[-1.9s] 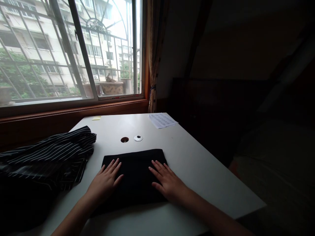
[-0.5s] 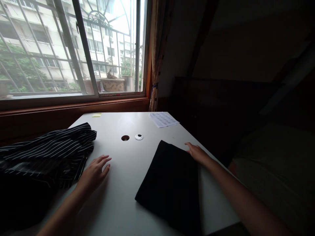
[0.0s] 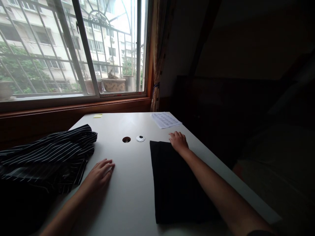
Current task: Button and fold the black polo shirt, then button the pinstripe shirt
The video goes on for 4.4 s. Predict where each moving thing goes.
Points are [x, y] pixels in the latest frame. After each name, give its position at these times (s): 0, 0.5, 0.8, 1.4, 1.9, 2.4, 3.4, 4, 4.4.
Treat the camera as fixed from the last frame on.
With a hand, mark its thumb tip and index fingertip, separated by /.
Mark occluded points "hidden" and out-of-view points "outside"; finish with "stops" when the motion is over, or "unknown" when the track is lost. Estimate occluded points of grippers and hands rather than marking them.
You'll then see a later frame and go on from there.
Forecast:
folded black polo shirt: [178, 182] [180, 190] [184, 193] [195, 163] [195, 166] [197, 164] [203, 159] stops
right hand: [170, 139]/[169, 135] [147, 183]/[147, 166] [152, 208]/[148, 184] [182, 174]/[175, 159] [179, 188]/[171, 172] [170, 158]/[169, 149] [177, 154]/[176, 146] [181, 165]/[177, 157] [198, 157]/[200, 151]

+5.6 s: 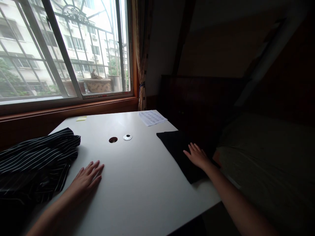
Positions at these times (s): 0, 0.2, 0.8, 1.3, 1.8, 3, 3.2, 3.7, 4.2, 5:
right hand: [185, 151]/[189, 146] [181, 146]/[186, 142] [157, 139]/[159, 133] [158, 136]/[158, 136] [156, 136]/[154, 136] [190, 152]/[190, 145] [191, 154]/[192, 146] [184, 155]/[184, 147] [174, 154]/[173, 146] [175, 155]/[172, 150]

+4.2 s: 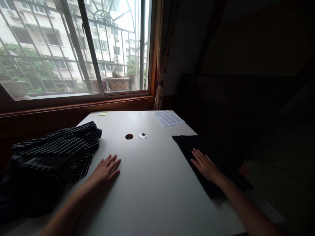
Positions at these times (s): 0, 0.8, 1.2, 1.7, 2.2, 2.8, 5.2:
black pinstripe shirt: [63, 149] [63, 149] [65, 152] [69, 152] [95, 167] [118, 187] [155, 176]
left hand: [118, 171]/[120, 160] [58, 146]/[47, 135] [37, 149]/[34, 149] [58, 139]/[53, 142] [155, 188]/[151, 190] [102, 181]/[105, 174] [104, 172]/[110, 163]
right hand: [192, 161]/[192, 151] [193, 162]/[190, 155] [194, 162]/[190, 155] [194, 161]/[190, 156] [194, 161]/[190, 156] [190, 165]/[187, 159] [238, 144]/[235, 142]

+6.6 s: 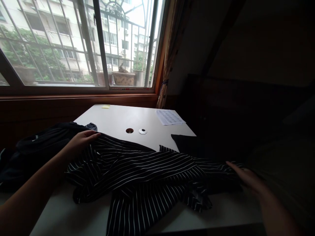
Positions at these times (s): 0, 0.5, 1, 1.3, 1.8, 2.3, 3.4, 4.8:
black pinstripe shirt: [145, 176] [142, 176] [140, 175] [140, 175] [145, 178] [148, 169] [139, 160] [144, 150]
left hand: [101, 135]/[101, 136] [97, 129]/[97, 129] [88, 126]/[88, 126] [86, 128]/[87, 128] [120, 154]/[124, 150] [136, 181]/[145, 170] [78, 137]/[80, 138] [90, 139]/[91, 131]
right hand: [226, 161]/[232, 167] [194, 148]/[193, 149] [147, 149]/[146, 151] [159, 149]/[159, 149] [160, 149]/[161, 150] [172, 141]/[172, 142] [197, 129]/[197, 129] [191, 128]/[191, 127]

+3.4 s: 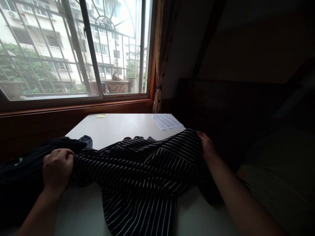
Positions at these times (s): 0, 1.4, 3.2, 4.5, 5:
black pinstripe shirt: [140, 174] [145, 163] [137, 170] hidden [147, 182]
left hand: [71, 155]/[73, 154] [84, 155]/[85, 146] [106, 153]/[107, 151] unknown
right hand: [197, 133]/[197, 133] [192, 134]/[192, 133] [159, 157]/[157, 149] unknown

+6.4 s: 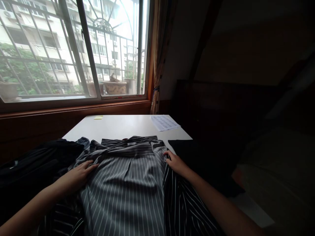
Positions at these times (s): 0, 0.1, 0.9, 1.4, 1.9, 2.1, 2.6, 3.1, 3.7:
black pinstripe shirt: [133, 189] [133, 187] [137, 182] [139, 175] [136, 173] [136, 176] [137, 176] [135, 172] [136, 170]
right hand: [168, 161]/[163, 155] [167, 159]/[161, 153] [163, 178]/[165, 178] [180, 161]/[189, 163] [154, 192]/[145, 182] [155, 164]/[151, 161] [142, 153]/[141, 146] [146, 153]/[146, 148] [147, 154]/[146, 147]

